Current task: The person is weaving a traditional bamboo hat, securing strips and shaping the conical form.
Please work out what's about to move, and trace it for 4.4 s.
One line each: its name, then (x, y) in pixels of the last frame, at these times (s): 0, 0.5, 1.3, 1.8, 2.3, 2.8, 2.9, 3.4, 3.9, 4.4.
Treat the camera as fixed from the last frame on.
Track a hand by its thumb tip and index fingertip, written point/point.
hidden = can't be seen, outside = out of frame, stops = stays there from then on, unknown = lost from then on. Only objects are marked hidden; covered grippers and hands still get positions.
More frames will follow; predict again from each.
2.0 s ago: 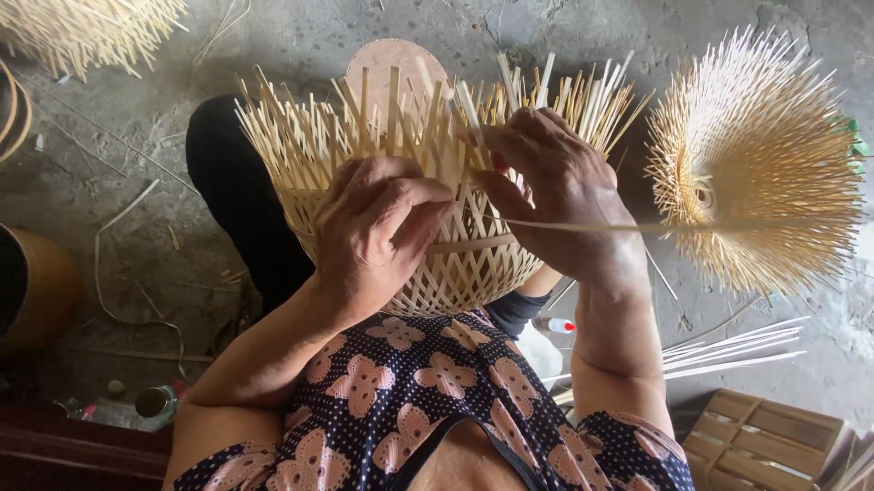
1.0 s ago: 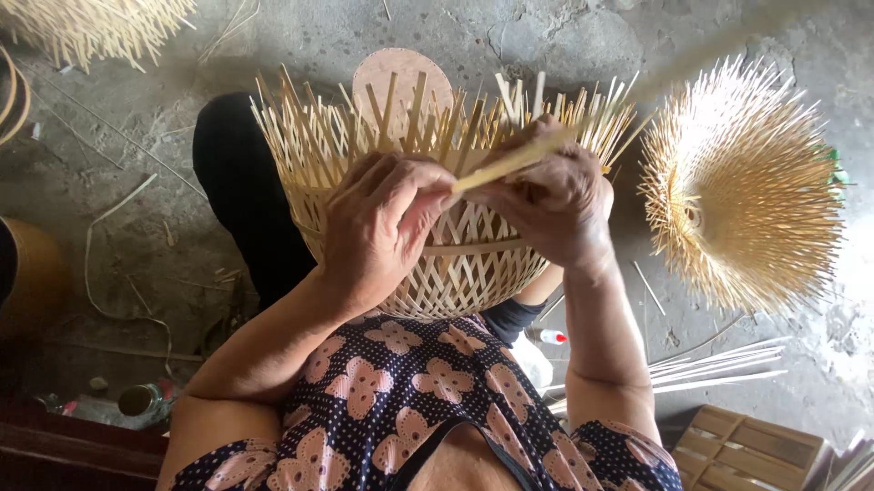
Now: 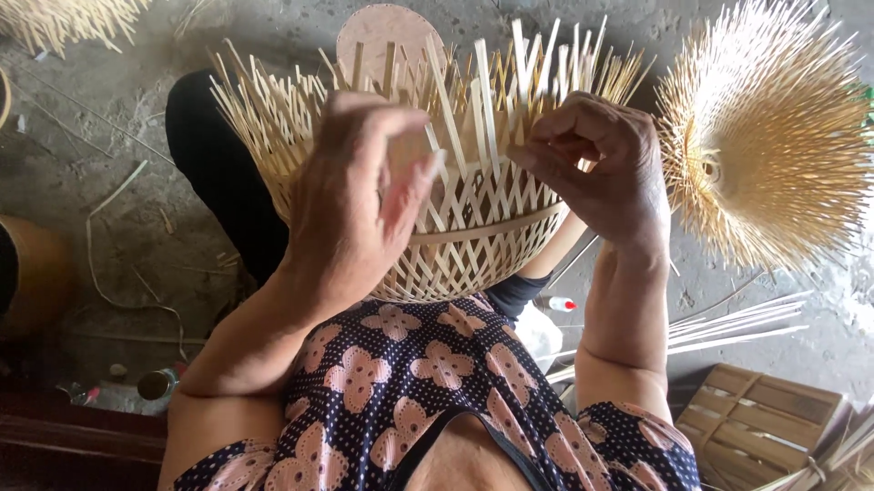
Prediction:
long thin bamboo strip: (508, 153) (502, 155) (494, 157) (495, 162) (497, 165) (494, 161) stops
left hand: (431, 153)/(416, 125) (451, 141)/(427, 133) (455, 131)/(426, 142) (431, 195)/(397, 151) (407, 137)/(388, 123) (422, 142)/(410, 104) (432, 141)/(398, 67) (434, 143)/(413, 136) (435, 139)/(424, 130) (446, 140)/(436, 137)
right hand: (514, 150)/(538, 150) (506, 153)/(538, 153) (501, 152)/(533, 152) (499, 154)/(531, 158) stops

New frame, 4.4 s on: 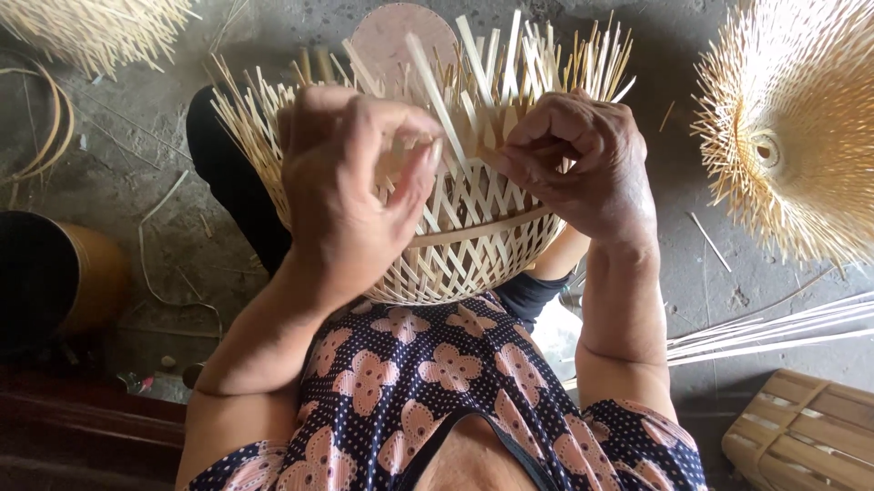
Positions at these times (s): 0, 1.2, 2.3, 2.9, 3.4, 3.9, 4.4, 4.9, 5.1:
partly woven bamboo hat on a mould: (423, 184) (432, 172) (437, 173) (426, 175) (438, 174) (423, 179) stops
long thin bamboo strip: (483, 158) (620, 123) (658, 301) (574, 138) (585, 142) (520, 161) (509, 170) (506, 166) (502, 166)
left hand: (434, 138)/(418, 137) (481, 179)/(481, 149) (479, 178)/(468, 166) (472, 184)/(457, 129) (477, 194)/(464, 140) (433, 128)/(435, 67) (447, 137)/(439, 144) (458, 142)/(446, 142) (472, 126)/(465, 85)
right hand: (491, 152)/(526, 147) (592, 145)/(596, 127) (480, 162)/(494, 146) (547, 135)/(574, 122) (537, 150)/(572, 146) (524, 162)/(559, 159) (515, 168)/(555, 160) (511, 167)/(545, 157) (508, 166)/(546, 161)

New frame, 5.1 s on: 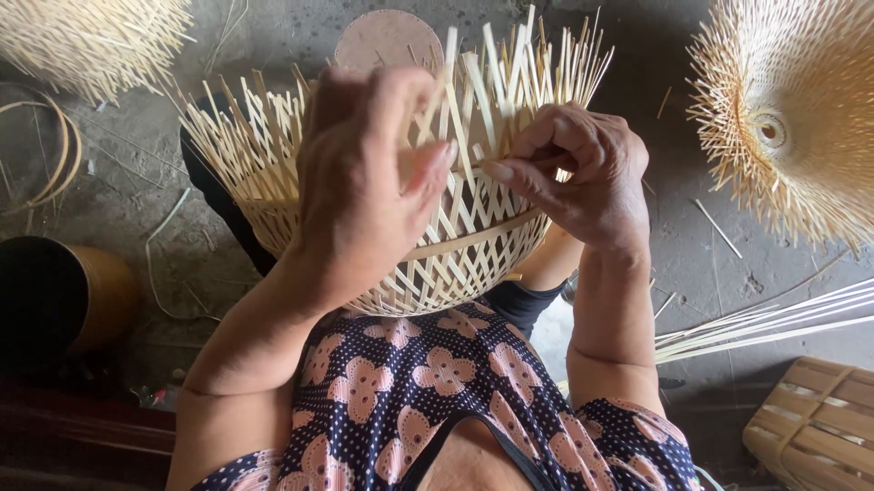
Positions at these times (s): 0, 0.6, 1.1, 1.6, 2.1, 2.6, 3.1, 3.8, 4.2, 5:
partly woven bamboo hat on a mould: (403, 188) (404, 183) (413, 184) (436, 184) (430, 184) (425, 186) (422, 177) (416, 207) (412, 207) (407, 222)
long thin bamboo strip: (482, 169) (598, 138) (577, 236) (594, 236) (587, 245) (598, 130) (538, 143) (504, 221) (476, 200) (501, 192)
left hand: (445, 132)/(428, 93) (464, 190)/(466, 146) (487, 181)/(476, 178) (486, 184)/(484, 172) (491, 191)/(483, 179) (482, 163)/(479, 152) (476, 170)/(482, 149) (227, 203)/(228, 179) (245, 166)/(256, 174) (383, 195)/(340, 138)
right hand: (487, 169)/(525, 161) (508, 169)/(543, 165) (519, 149)/(550, 116) (500, 169)/(545, 157) (492, 181)/(528, 168) (555, 162)/(595, 109) (546, 151)/(575, 143) (517, 222)/(552, 226) (496, 202)/(528, 213) (519, 200)/(556, 202)

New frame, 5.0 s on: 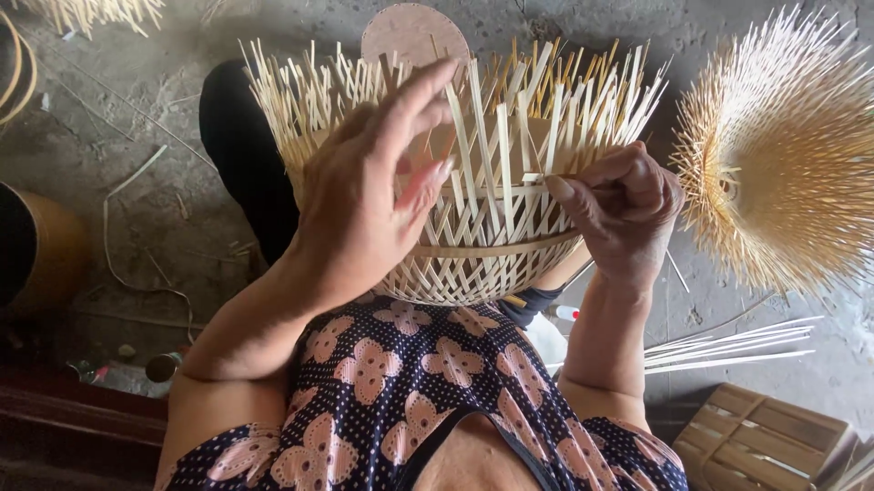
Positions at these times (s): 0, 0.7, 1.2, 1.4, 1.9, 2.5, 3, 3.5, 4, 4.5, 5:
partly woven bamboo hat on a mould: (453, 188) (455, 184) (457, 182) (458, 182) (460, 175) (461, 167) (450, 160) (449, 157) stops
long thin bamboo strip: (537, 177) (531, 173) (528, 173) (530, 172) (522, 169) (521, 163) (522, 158) (521, 153) (518, 161) (516, 151) (513, 147)
left hand: (445, 153)/(432, 82) (450, 166)/(440, 143) (466, 157)/(432, 95) (460, 172)/(445, 163) (479, 169)/(462, 164) (482, 217)/(472, 206) (469, 255)/(439, 271) (464, 246)/(446, 260) (480, 216)/(455, 238) (477, 238)/(449, 248) (477, 246)/(461, 258)
right hand: (555, 186)/(588, 194) (550, 181)/(582, 190) (548, 176)/(582, 186) (552, 177)/(583, 183) (543, 172)/(576, 181) (541, 169)/(576, 177) (544, 165)/(579, 174) (542, 163)/(576, 172) (538, 167)/(570, 175) (546, 152)/(576, 165) (539, 155)/(570, 158)

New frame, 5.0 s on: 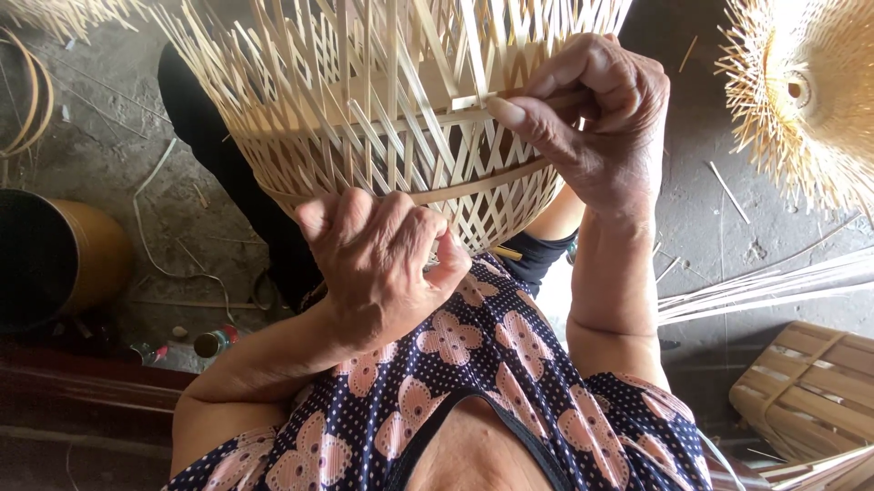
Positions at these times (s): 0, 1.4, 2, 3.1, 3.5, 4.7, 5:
partly woven bamboo hat on a mould: (403, 119) (392, 127) (396, 126) (385, 128) (381, 133) (404, 135) (407, 142)
long thin bamboo strip: (471, 102) (475, 103) (477, 102) (473, 102) (472, 109) (476, 140) (640, 158)
left hand: (445, 220)/(427, 236) (415, 229)/(387, 247) (419, 221)/(397, 236) (378, 231)/(341, 188) (388, 250)/(357, 184) (474, 134)/(447, 101) (470, 145)/(447, 126)
right hand: (501, 108)/(540, 106) (500, 106)/(539, 115) (504, 103)/(540, 108) (499, 101)/(538, 110) (496, 108)/(533, 115) (479, 130)/(511, 66) (465, 141)/(492, 41)

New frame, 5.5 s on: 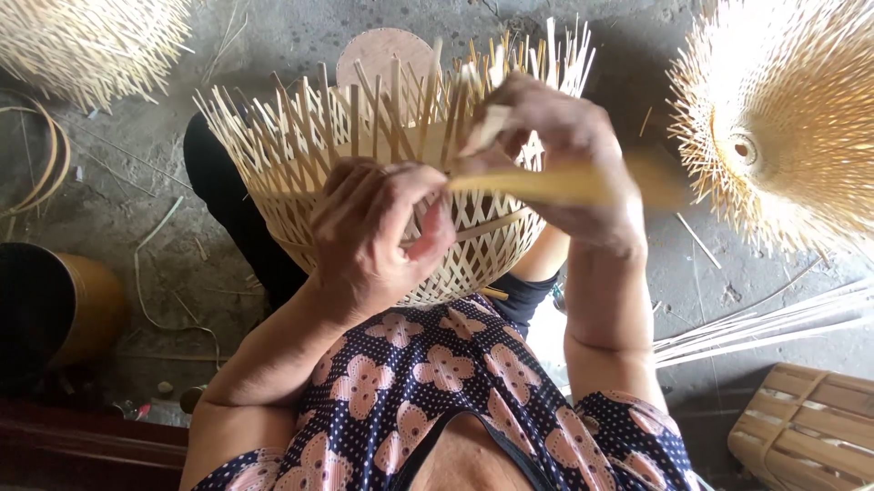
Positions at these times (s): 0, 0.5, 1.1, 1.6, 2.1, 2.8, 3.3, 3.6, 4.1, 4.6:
long thin bamboo strip: (560, 184) (569, 111) (486, 162) (500, 164) (506, 165) (463, 179) (475, 169) (479, 168) (486, 173) (490, 177)
left hand: (437, 189)/(431, 183) (441, 184)/(436, 172) (439, 181)/(423, 188) (441, 181)/(422, 185) (444, 185)/(424, 185) (444, 199)/(432, 202) (452, 205)/(459, 193) (460, 200)/(452, 181) (459, 198)/(450, 169) (461, 207)/(452, 180)
right hand: (458, 176)/(462, 154) (494, 166)/(490, 140) (483, 151)/(487, 144) (509, 159)/(519, 156) (524, 168)/(532, 163) (491, 172)/(496, 161) (491, 174)/(492, 152) (485, 171)/(499, 158) (487, 175)/(510, 163) (485, 183)/(511, 167)

